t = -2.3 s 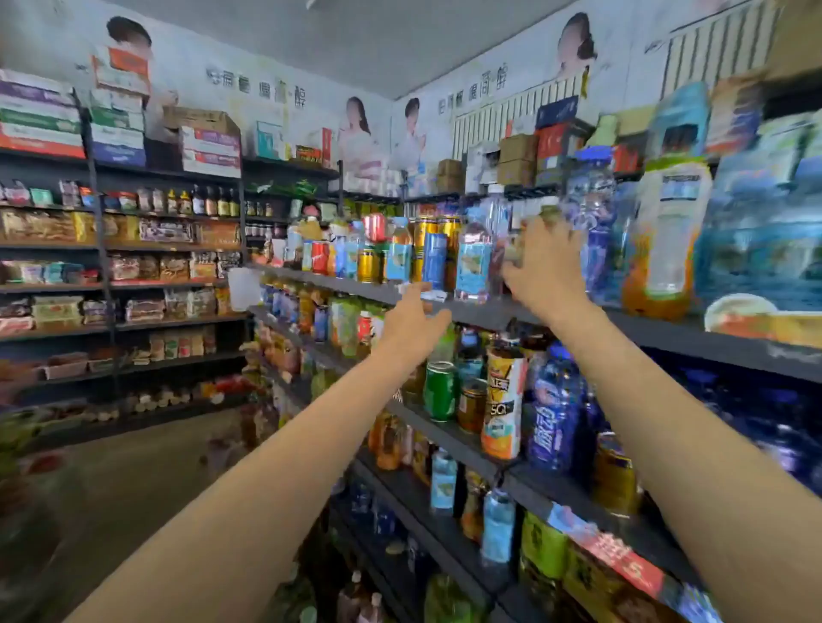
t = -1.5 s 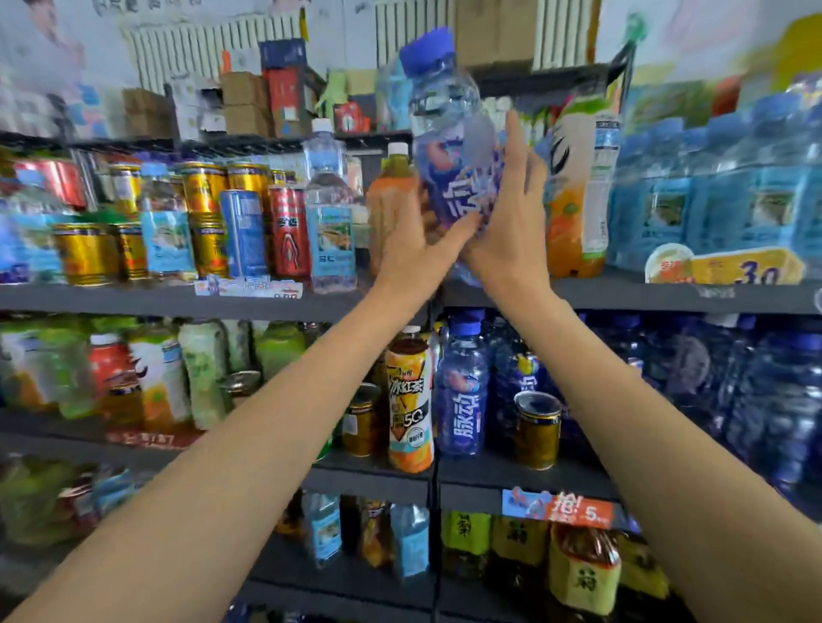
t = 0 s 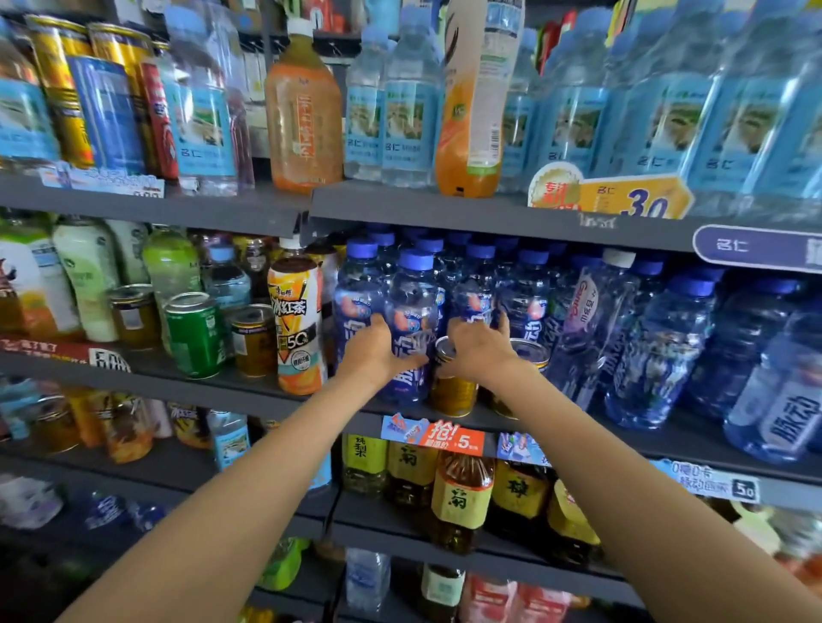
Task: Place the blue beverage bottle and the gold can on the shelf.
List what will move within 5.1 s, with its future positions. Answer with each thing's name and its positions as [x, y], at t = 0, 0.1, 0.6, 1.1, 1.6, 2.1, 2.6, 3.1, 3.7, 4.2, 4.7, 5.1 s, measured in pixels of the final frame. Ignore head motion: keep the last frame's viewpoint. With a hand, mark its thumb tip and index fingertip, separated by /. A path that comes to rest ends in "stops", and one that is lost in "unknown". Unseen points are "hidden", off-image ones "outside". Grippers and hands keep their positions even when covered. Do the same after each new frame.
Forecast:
gold can: [452, 379] [455, 379] [425, 350] [111, 278] outside outside [15, 145] [14, 135] [6, 134] stops
gold can: [521, 372] [521, 372] [521, 372] [521, 372] [521, 372] [521, 372] [521, 372] [521, 372] [521, 372] [521, 372] [515, 367] [468, 367]
left hand: [428, 354]/[385, 328] [418, 358]/[384, 334] [382, 368]/[391, 370] [70, 333]/[82, 287] outside outside outside outside outside [332, 358]/[349, 313] [440, 384]/[451, 339] [443, 403]/[443, 339]
right hand: [436, 367]/[456, 335] [436, 368]/[457, 339] [393, 324]/[430, 274] outside/[74, 192] outside outside outside outside outside [380, 370]/[385, 349] [499, 386]/[529, 353] [448, 372]/[482, 357]

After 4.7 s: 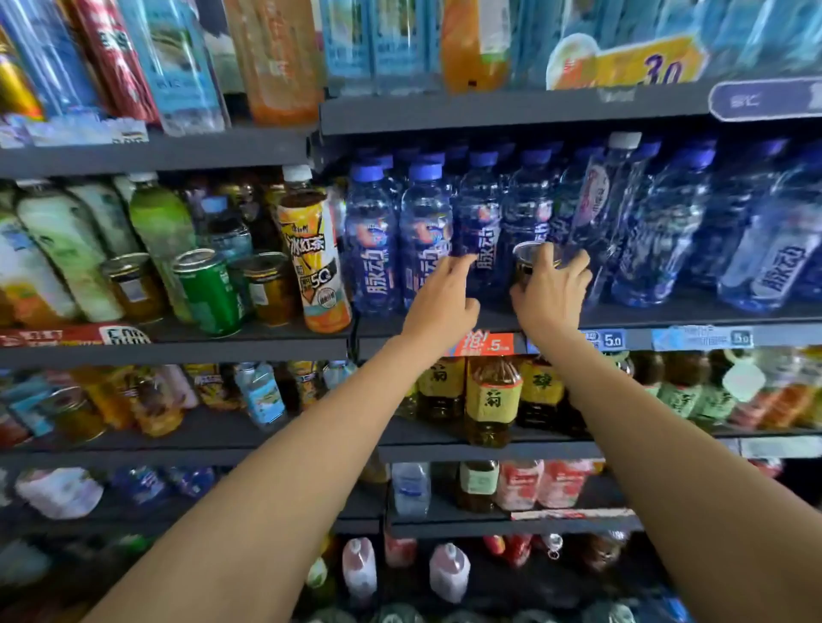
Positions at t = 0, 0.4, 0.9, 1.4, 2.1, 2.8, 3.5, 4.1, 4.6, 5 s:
gold can: [532, 267] [489, 274] [214, 226] outside outside outside stops
gold can: [268, 288] [268, 288] [268, 288] [268, 288] [268, 288] [268, 288] [268, 288] [260, 284] outside outside
left hand: [471, 291]/[472, 247] [477, 307]/[465, 249] [228, 275]/[163, 184] outside outside outside [143, 261]/[168, 232] [199, 299]/[207, 256] outside outside
right hand: [520, 286]/[544, 250] [473, 281]/[502, 261] [124, 224]/[203, 204] outside outside outside [216, 275]/[230, 236] [224, 289]/[242, 257] outside outside

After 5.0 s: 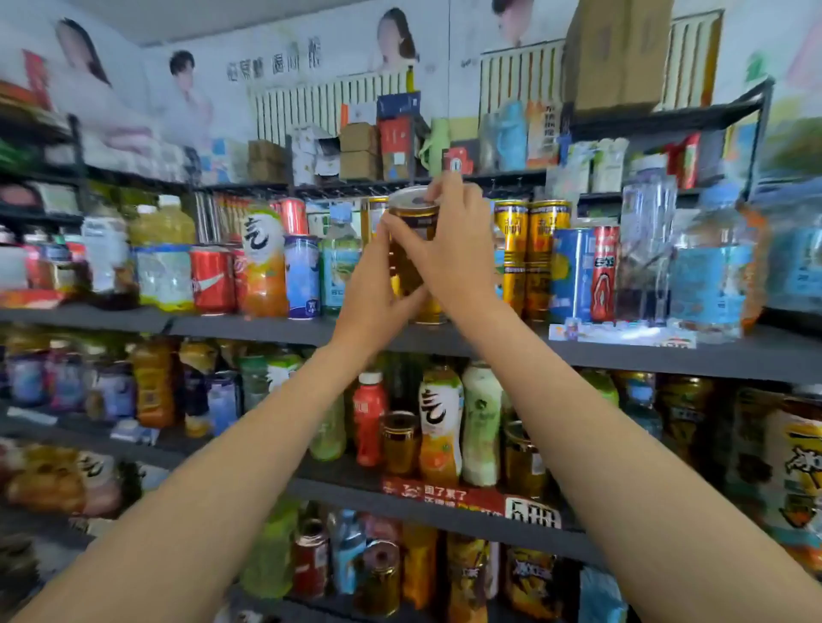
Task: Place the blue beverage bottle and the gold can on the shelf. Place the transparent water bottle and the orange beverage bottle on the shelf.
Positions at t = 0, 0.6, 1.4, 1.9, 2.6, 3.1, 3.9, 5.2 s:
gold can: [414, 234] [425, 214] [428, 228] stops
gold can: [524, 459] [524, 459] [524, 459] [524, 459] [523, 450] [490, 382] [427, 276] [471, 289]
clear water bottle with light blue label: [479, 264] [479, 264] [479, 264] [479, 264] [479, 264] [479, 264] [477, 262] [523, 241]
left hand: [440, 276]/[412, 227] [399, 275]/[413, 257] [405, 288]/[408, 272] [475, 416]/[484, 395] [476, 461]/[492, 436] [493, 439]/[475, 365] [447, 281]/[418, 272] [469, 287]/[460, 253]
right hand: [383, 216]/[424, 201] [396, 180]/[425, 159] [422, 201]/[424, 192] [506, 405]/[497, 399] [507, 447]/[527, 423] [450, 386]/[489, 367] [457, 274]/[497, 215] [505, 249]/[547, 166]

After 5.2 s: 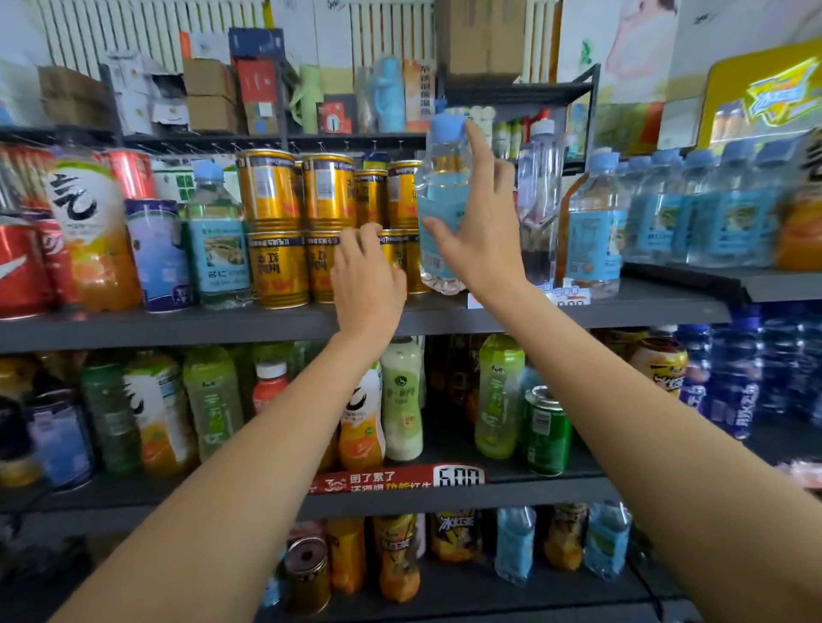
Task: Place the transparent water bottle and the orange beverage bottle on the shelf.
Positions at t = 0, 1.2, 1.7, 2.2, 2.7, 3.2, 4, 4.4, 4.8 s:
clear water bottle with light blue label: [446, 208] [769, 200] [695, 206] [699, 205] [717, 206] [717, 206] [717, 206] [717, 206] hidden
clear water bottle with light blue label: [596, 226] [596, 226] [596, 226] [596, 226] [612, 221] [611, 213] [722, 207] [734, 204] [811, 223]
left hand: [389, 261]/[375, 223] [781, 242]/[740, 210] [692, 241]/[667, 223] [698, 241]/[670, 205] [653, 216]/[632, 181] [648, 235]/[603, 192] [747, 230]/[696, 197] [744, 224]/[697, 202] [781, 196]/[764, 177]
right hand: [428, 217]/[471, 123] [795, 222]/[809, 163] [745, 258]/[714, 222] [727, 262]/[701, 246] [685, 234]/[670, 203] [673, 243]/[654, 197] [817, 224]/[804, 189] [789, 223]/outside outside

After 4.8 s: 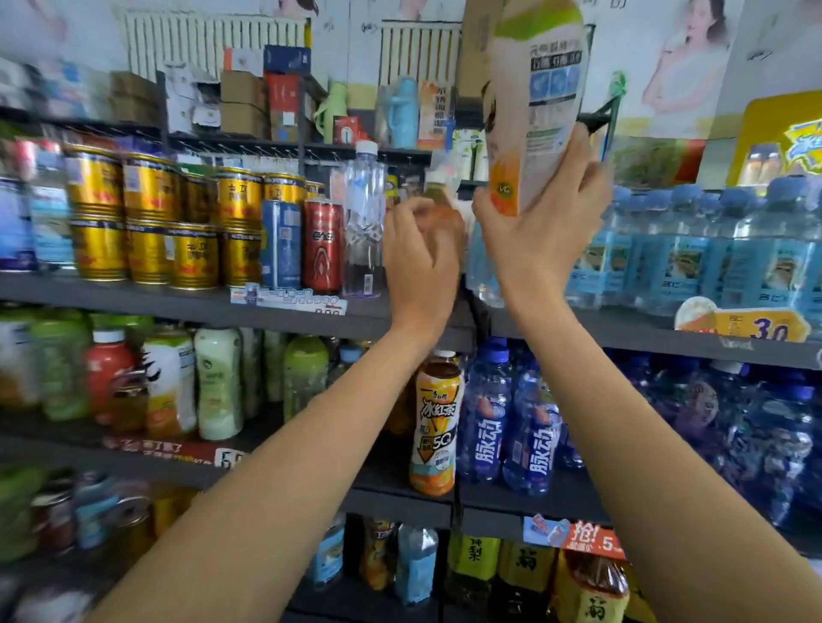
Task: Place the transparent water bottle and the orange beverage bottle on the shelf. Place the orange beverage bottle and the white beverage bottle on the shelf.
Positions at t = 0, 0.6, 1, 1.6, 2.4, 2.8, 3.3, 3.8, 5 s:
orange beverage bottle with white label and black cap: [532, 103] outside outside outside outside outside outside outside outside
left hand: [440, 226]/[437, 207] outside outside outside outside outside outside outside outside
right hand: [483, 184]/[577, 128] outside outside outside outside outside outside outside outside

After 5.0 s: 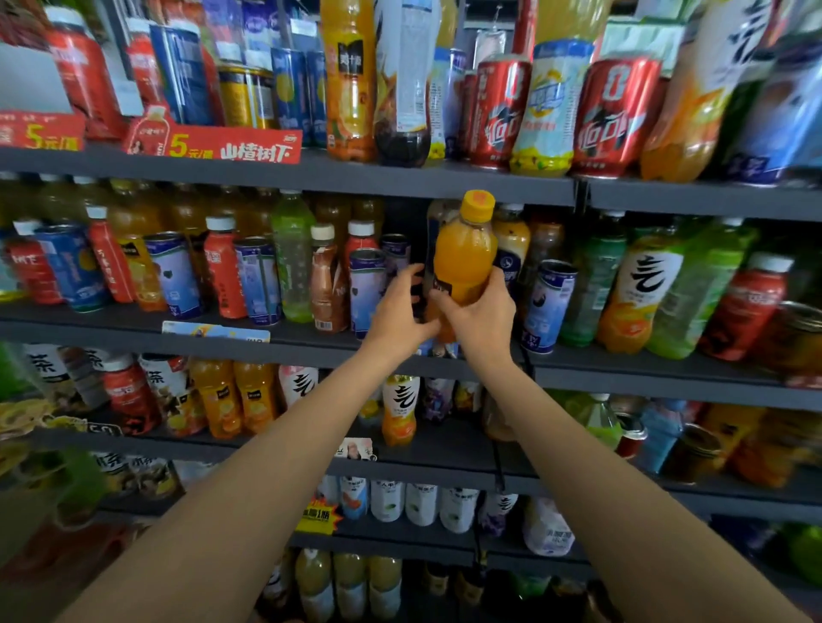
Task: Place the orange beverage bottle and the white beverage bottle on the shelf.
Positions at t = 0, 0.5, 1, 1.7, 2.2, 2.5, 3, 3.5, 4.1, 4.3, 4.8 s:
orange juice bottle with yellow cap: [461, 263] [449, 151] [286, 45] [333, 37] [342, 49] [344, 47] [336, 33] [326, 11] [326, 11] hidden hidden
white-labelled bottle of dark beverage: [405, 75] [405, 75] [405, 75] [405, 75] [405, 75] [408, 47] [412, 51] [401, 20] [347, 431] [363, 422] [349, 407]
left hand: [447, 320]/[424, 266] [420, 229]/[400, 155] [315, 95]/[305, 85] [337, 81]/[319, 69] [358, 91]/[322, 78] [363, 95]/[325, 67] [334, 81]/[322, 41] [374, 82]/[374, 59] [346, 462]/[352, 429] [359, 457]/[361, 412] [315, 459]/[324, 412]
right hand: [431, 287]/[471, 270] [396, 178]/[457, 170] [327, 118]/[323, 70] [339, 119]/[330, 80] [394, 89]/[375, 74] [398, 88]/[431, 60] [375, 96]/[427, 79] [360, 90]/[406, 63] [322, 424]/[342, 389] [339, 426]/[369, 386] [325, 418]/[351, 382]

